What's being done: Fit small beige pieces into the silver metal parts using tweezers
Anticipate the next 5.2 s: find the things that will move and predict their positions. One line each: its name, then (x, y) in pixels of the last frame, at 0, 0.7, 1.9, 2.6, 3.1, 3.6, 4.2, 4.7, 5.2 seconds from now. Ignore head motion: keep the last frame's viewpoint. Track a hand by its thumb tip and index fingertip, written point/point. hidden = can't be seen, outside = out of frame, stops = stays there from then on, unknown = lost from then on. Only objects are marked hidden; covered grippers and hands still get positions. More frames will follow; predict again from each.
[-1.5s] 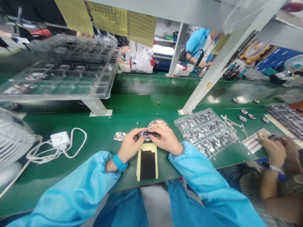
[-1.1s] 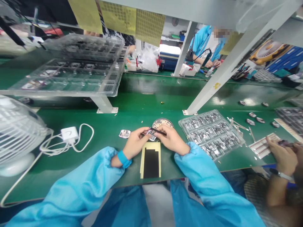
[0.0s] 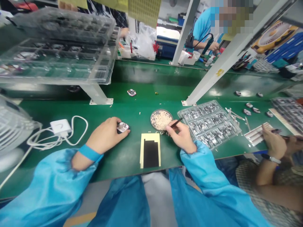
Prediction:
black tweezers: (174, 124) (159, 130) (161, 132) (165, 129) (165, 129) (165, 129) (214, 116) (202, 109) (161, 116)
silver and pink metal casing: (123, 127) (140, 132) (145, 134) (145, 134) (145, 133) (144, 133) (142, 133) stops
left hand: (130, 130)/(122, 125) (142, 137)/(145, 126) (147, 134)/(150, 128) (146, 132)/(150, 127) (145, 130)/(149, 125) (144, 129)/(148, 123) (143, 129)/(145, 125) (149, 133)/(146, 125) (145, 127)/(145, 126)
right hand: (165, 128)/(167, 130) (152, 133)/(153, 132) (155, 134)/(154, 132) (157, 131)/(157, 130) (157, 132)/(157, 130) (158, 131)/(158, 131) (206, 116)/(203, 119) (197, 114)/(200, 116) (152, 122)/(152, 115)

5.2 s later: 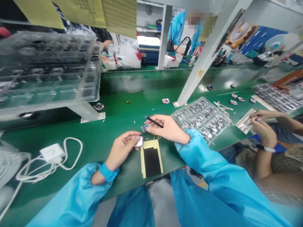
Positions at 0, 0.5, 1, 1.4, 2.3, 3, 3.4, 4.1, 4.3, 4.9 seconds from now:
black tweezers: (154, 122) (150, 131) (151, 128) (151, 128) (152, 128) (150, 128) (149, 128) (148, 133) (148, 134) (150, 132)
silver and pink metal casing: (138, 141) (132, 130) (135, 127) (135, 127) (138, 127) (142, 127) (146, 126) (143, 128) (142, 130) (144, 130)
small circuit board: (145, 127) (141, 136) (140, 133) (140, 133) (140, 133) (141, 134) (139, 133) hidden hidden hidden
left hand: (142, 136)/(141, 135) (136, 134)/(138, 131) (139, 138)/(137, 128) (139, 139)/(137, 128) (139, 138)/(137, 128) (142, 137)/(141, 131) (142, 136)/(140, 131) (140, 138)/(141, 132) stops
right hand: (147, 130)/(146, 123) (143, 140)/(143, 136) (142, 136)/(143, 138) (142, 134)/(145, 138) (141, 135)/(146, 137) (140, 137)/(143, 133) (139, 136)/(142, 133) (144, 136)/(142, 133) (144, 136)/(141, 134) (145, 136)/(144, 133)

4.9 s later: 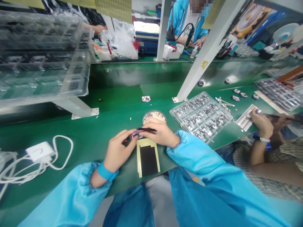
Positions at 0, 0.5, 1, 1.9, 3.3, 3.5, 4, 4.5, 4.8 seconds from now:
black tweezers: (147, 130) (142, 133) (162, 112) (171, 128) (173, 135) (167, 137) (163, 138) stops
silver and pink metal casing: (135, 134) (134, 136) (130, 113) (88, 105) stops
silver and pink metal casing: (146, 99) (146, 99) (146, 99) (131, 102) (135, 141) (136, 144) (139, 142) stops
left hand: (137, 137)/(139, 131) (137, 137)/(139, 131) (127, 113)/(126, 110) (135, 102)/(131, 99) (145, 142)/(143, 131) (145, 137)/(143, 134) (146, 139)/(146, 134) stops
right hand: (141, 135)/(141, 131) (141, 135)/(141, 134) (159, 113)/(160, 115) (160, 134)/(159, 132) (162, 136)/(162, 135) (159, 139)/(158, 138) (153, 141)/(152, 139) stops

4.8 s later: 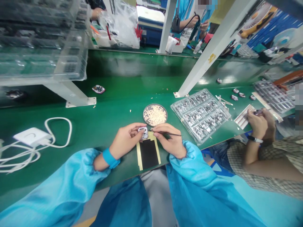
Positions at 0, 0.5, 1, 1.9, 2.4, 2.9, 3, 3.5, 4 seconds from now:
black tweezers: (165, 133) (165, 131) (177, 130) (192, 115) (167, 123) (162, 124) (161, 127) (158, 126) (157, 125)
silver and pink metal casing: (143, 133) (144, 133) (145, 132) (146, 137) (146, 141) (140, 133) (141, 131) (144, 130) (149, 129)
small circuit board: hidden hidden hidden hidden (161, 125) (148, 130) (146, 131) (145, 130) (146, 129)
left hand: (147, 131)/(146, 126) (145, 128)/(146, 124) (144, 129)/(144, 121) (147, 131)/(144, 130) (148, 130)/(147, 132) (141, 128)/(142, 127) (141, 129)/(142, 126) (143, 134)/(145, 124) (145, 134)/(144, 123)
right hand: (155, 134)/(153, 132) (155, 134)/(154, 133) (175, 128)/(169, 136) (190, 119)/(193, 118) (160, 128)/(163, 125) (151, 132)/(151, 128) (151, 136)/(149, 133) (148, 132)/(150, 136) (149, 132)/(150, 136)

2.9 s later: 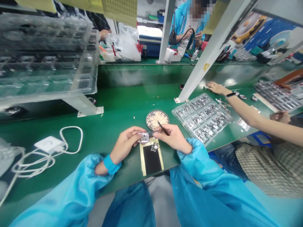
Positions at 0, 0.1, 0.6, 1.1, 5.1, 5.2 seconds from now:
black tweezers: (163, 129) (162, 131) (160, 130) (159, 130) hidden (149, 116)
silver and pink metal casing: (143, 137) (144, 136) (147, 134) (153, 133) (143, 129) (140, 129)
small circuit board: (151, 134) (149, 136) (148, 135) (149, 134) (137, 130) (136, 130)
left hand: (144, 133)/(145, 132) (145, 134)/(145, 131) (146, 139)/(148, 129) (148, 138)/(147, 129) (139, 133)/(134, 129) (137, 132)/(134, 128)
right hand: (153, 136)/(153, 133) (153, 140)/(152, 137) (150, 137)/(153, 141) (152, 136)/(153, 140) (141, 129)/(142, 127) (149, 121)/(149, 120)

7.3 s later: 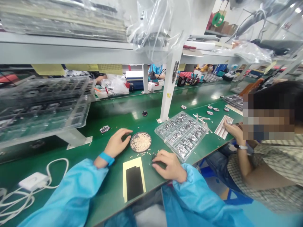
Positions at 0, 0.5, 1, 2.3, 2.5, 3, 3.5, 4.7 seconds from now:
black tweezers: (159, 162) (168, 155) (160, 146) (142, 159) (142, 160) (147, 158) (149, 159) (154, 153)
metal casing with black face: (145, 113) (143, 113) (119, 146) (127, 161) (127, 161) (127, 159) (125, 158) (125, 161)
small circuit board: hidden (153, 158) (153, 158) hidden hidden hidden hidden (145, 158)
left hand: (131, 135)/(133, 132) (148, 113)/(146, 111) (121, 144)/(126, 143) (133, 159)/(134, 157) (133, 159)/(134, 157) (132, 158)/(134, 154) (129, 155)/(133, 151) (127, 154)/(133, 155)
right hand: (155, 164)/(153, 161) (164, 153)/(160, 154) (157, 148)/(155, 148) (140, 163)/(138, 160) (139, 163)/(138, 160) (140, 162)/(140, 159) (141, 164)/(144, 162) (145, 158)/(147, 154)

